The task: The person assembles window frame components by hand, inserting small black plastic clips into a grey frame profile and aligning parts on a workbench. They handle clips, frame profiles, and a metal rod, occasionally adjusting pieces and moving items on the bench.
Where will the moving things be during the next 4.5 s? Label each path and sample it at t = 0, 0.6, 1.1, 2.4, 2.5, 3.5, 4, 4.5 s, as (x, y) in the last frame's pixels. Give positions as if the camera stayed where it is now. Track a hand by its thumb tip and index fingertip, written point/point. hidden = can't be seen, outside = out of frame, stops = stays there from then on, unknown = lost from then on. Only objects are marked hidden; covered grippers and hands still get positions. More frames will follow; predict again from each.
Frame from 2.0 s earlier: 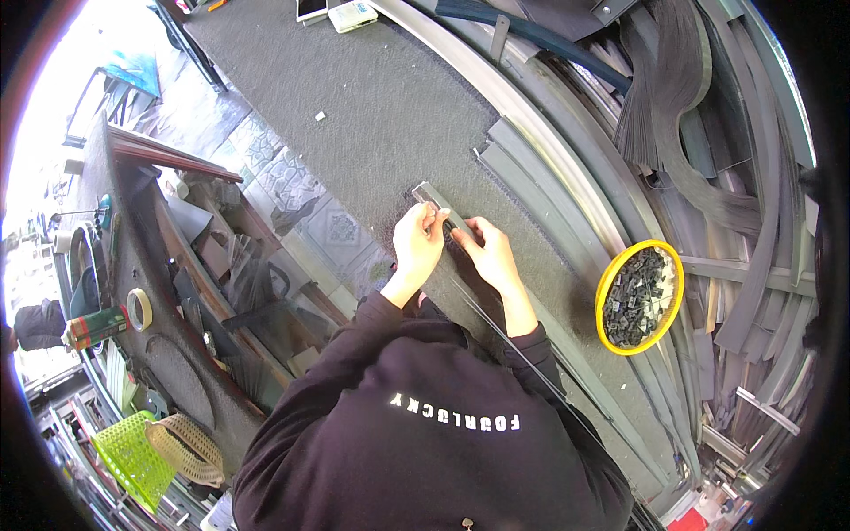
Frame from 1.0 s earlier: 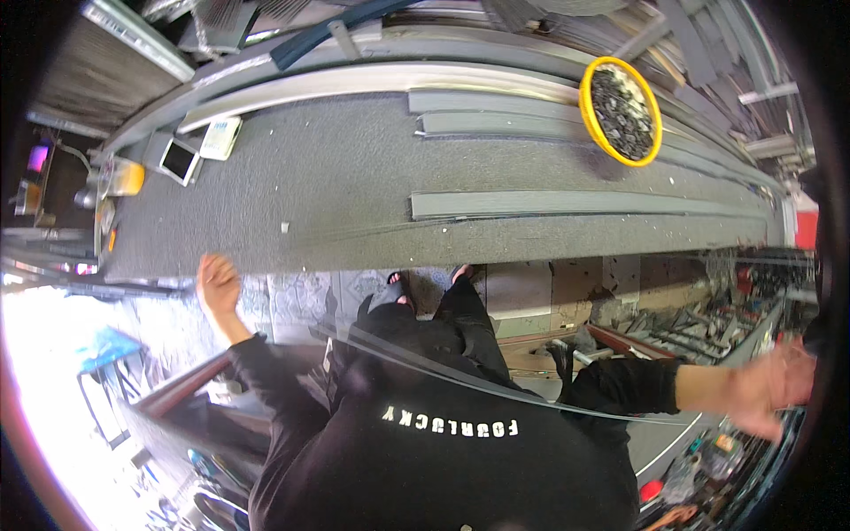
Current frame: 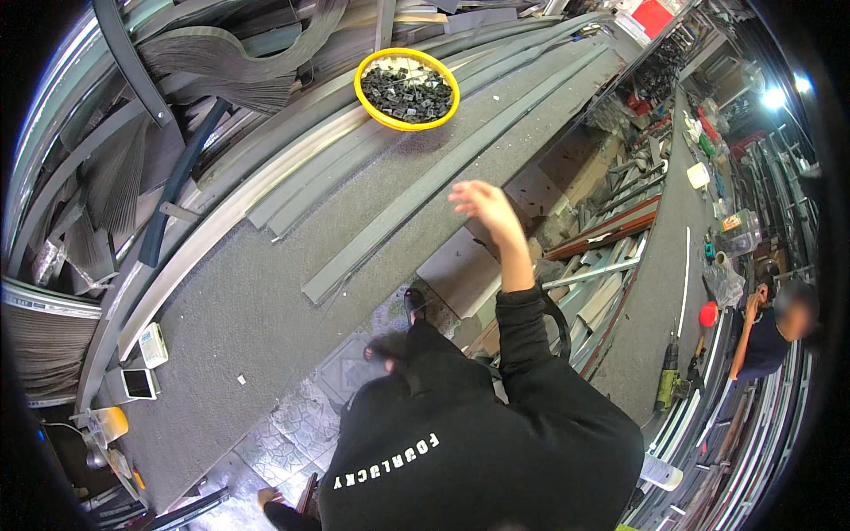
grey frame profile with cord: (449, 166) (449, 160) (464, 151) (370, 218) (353, 219) (370, 271) (391, 262) (369, 243)
thin grey cord: (362, 318) (343, 288) hidden (348, 281) (347, 275) hidden hidden hidden
left hand: (263, 476)/(275, 483) (337, 311)/(332, 309) (313, 281)/(330, 287) (347, 298)/(368, 302) (348, 295)/(363, 302) (320, 281)/(321, 290) (326, 274)/(331, 279) (364, 292)/(371, 297)
right hand: (463, 182)/(453, 186) (365, 268)/(352, 244) (390, 265)/(371, 245) (380, 227)/(372, 215) (377, 230)/(369, 218) (390, 250)/(378, 246) (402, 256)/(400, 252) (387, 245)/(371, 236)

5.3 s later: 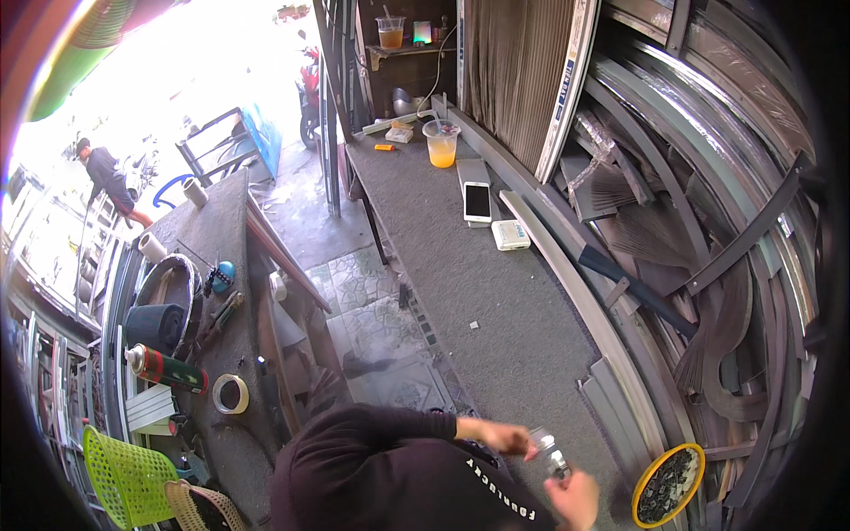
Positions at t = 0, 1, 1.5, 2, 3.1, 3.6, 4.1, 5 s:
grey frame profile with cord: (556, 462) (546, 464) (528, 482) (567, 472) (529, 462) (531, 472) (556, 461) outside
left hand: (539, 451)/(529, 456) (541, 440)/(532, 441) (544, 436)/(528, 442) (547, 452)/(527, 458) (540, 414)/(525, 418) (553, 427)/(536, 432) (547, 438)/(526, 451) (537, 444)/(524, 454)
right hand: (541, 479)/(554, 468) (539, 481)/(550, 469) (526, 492)/(532, 477) (551, 482)/(561, 468) (528, 476)/(536, 472) (530, 485)/(538, 473) (540, 476)/(550, 468) (531, 486)/(540, 481)

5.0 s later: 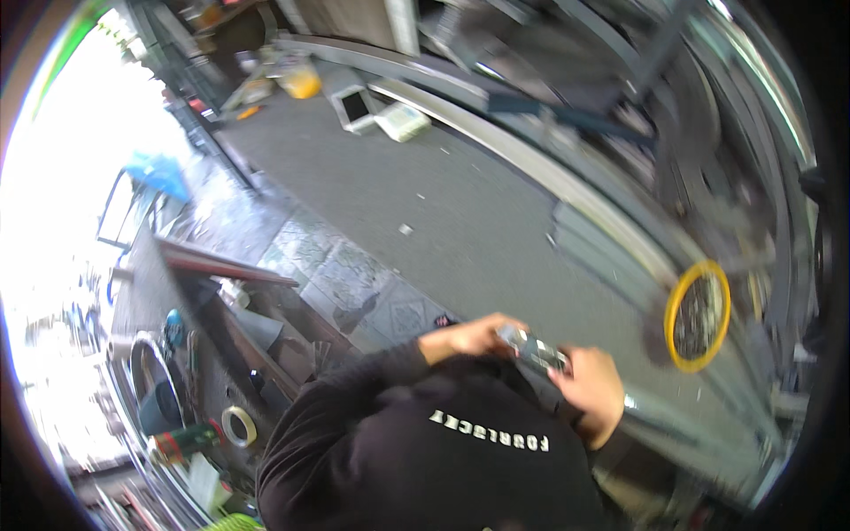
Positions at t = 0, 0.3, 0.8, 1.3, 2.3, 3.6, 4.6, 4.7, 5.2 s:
grey frame profile with cord: (635, 405) (632, 402) (623, 411) (625, 408) (659, 405) hidden outside outside outside
thin grey cord: (535, 349) (518, 345) (496, 370) (500, 364) hidden hidden hidden hidden hidden
left hand: (530, 329)/(523, 344) (544, 324)/(540, 323) (535, 376)/(519, 370) (529, 366)/(511, 360) (584, 377)/(601, 349) unknown
right hand: (548, 374)/(556, 364) (539, 382)/(551, 358) (535, 387)/(546, 388) (535, 374)/(544, 378) (512, 337)/(540, 330) unknown

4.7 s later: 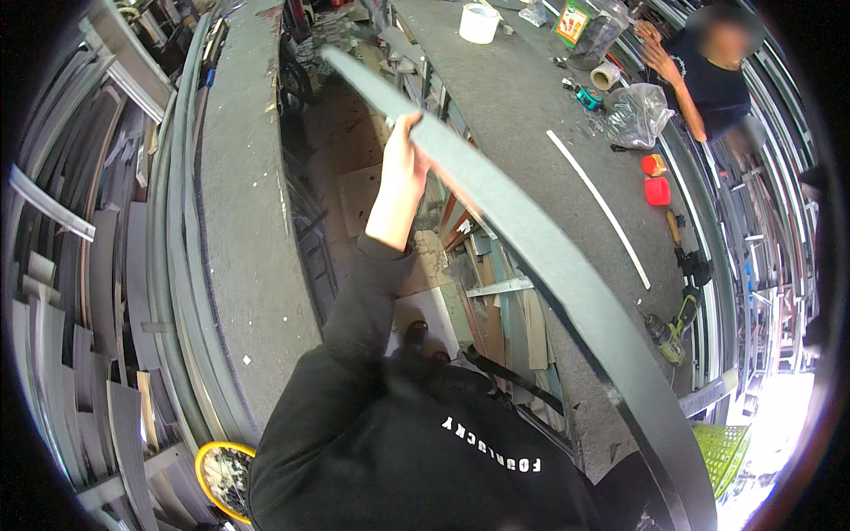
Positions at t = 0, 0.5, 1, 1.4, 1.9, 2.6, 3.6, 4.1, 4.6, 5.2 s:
grey frame profile with cord: (558, 263) (532, 424) (572, 285) (574, 391) (701, 348) (750, 287) (744, 263) (768, 252) stops
left hand: (414, 113)/(418, 111) (434, 339)/(440, 343) (431, 97)/(442, 93) (483, 90)/(478, 76) (559, 3)/(562, 5) (684, 90)/(685, 93) (761, 202)/(759, 159) unknown
right hand: (742, 285)/(731, 264) (725, 401)/(720, 379) (692, 488)/(694, 466) outside/(597, 524) outside/(704, 522) (724, 504)/(723, 496) (741, 471)/(749, 473) (736, 345)/(768, 323) (699, 328)/(733, 296) (681, 328)/(719, 295)

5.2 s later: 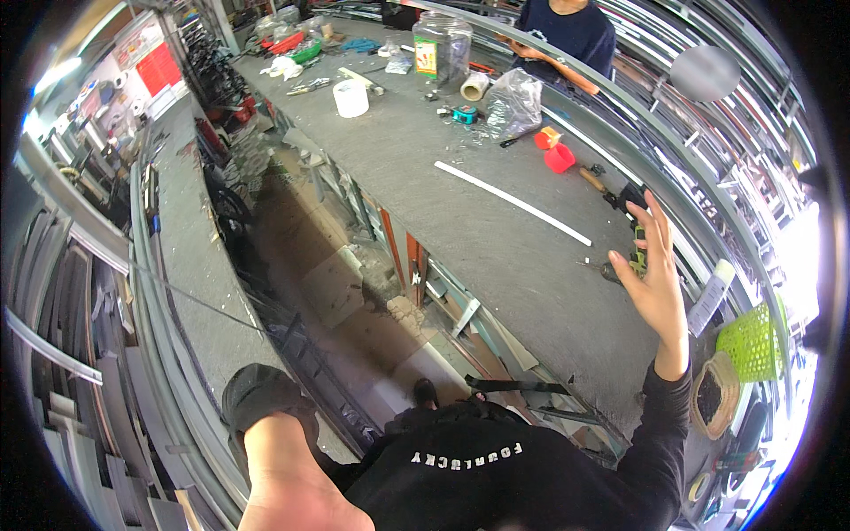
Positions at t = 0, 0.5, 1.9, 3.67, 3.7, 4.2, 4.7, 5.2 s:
grey frame profile: hidden (194, 387) (194, 387) outside outside outside outside hidden
right hand: (616, 256)/(634, 206) (433, 360)/(429, 345) (262, 435)/(259, 438) (342, 474)/(322, 479) (346, 477)/(325, 484) (369, 526)/(356, 530) (153, 386)/(158, 384) (241, 450)/(248, 455)

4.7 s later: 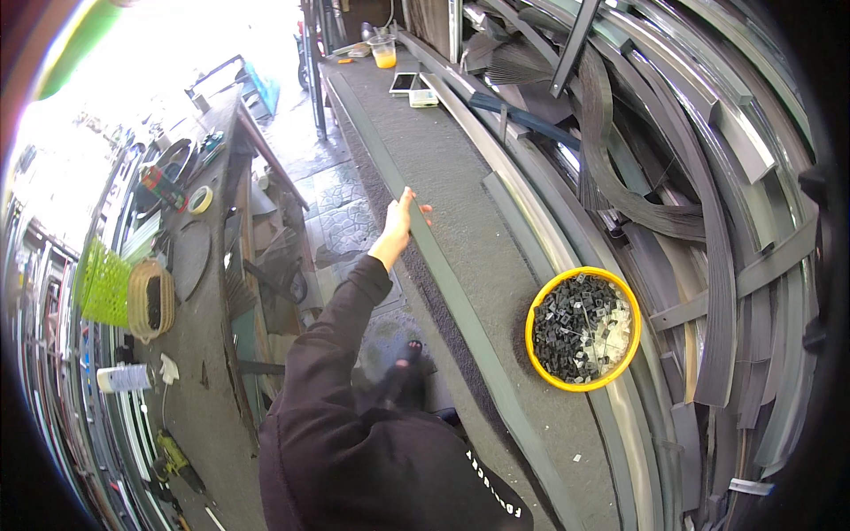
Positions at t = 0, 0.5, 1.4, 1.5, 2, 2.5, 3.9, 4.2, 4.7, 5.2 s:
grey frame profile: (458, 305) (414, 169) (385, 213) (391, 216) (444, 297) (454, 334) (487, 370) (485, 370) (492, 376) (477, 397)
thin metal rod: hidden hidden hidden hidden (503, 410) (580, 307) (541, 505) (541, 507) (513, 498) (479, 496)
left hand: (408, 186)/(413, 196) (359, 84)/(374, 94) (371, 110)/(365, 97) (395, 126)/(395, 110) (465, 389)/(490, 385) (492, 456)/(509, 431) (514, 444)/(514, 425) (513, 445)/(514, 424) (508, 447)/(522, 429) (486, 456)/(492, 454)
right hand: (660, 527)/(657, 522) (590, 494)/(591, 478) (425, 310)/(408, 316) (430, 318)/(415, 326) (529, 431)/(518, 429) (569, 325)/(572, 324) (534, 522)/(540, 523) (539, 523)/(544, 524) (496, 502)/(497, 503) (479, 499)/(481, 492)

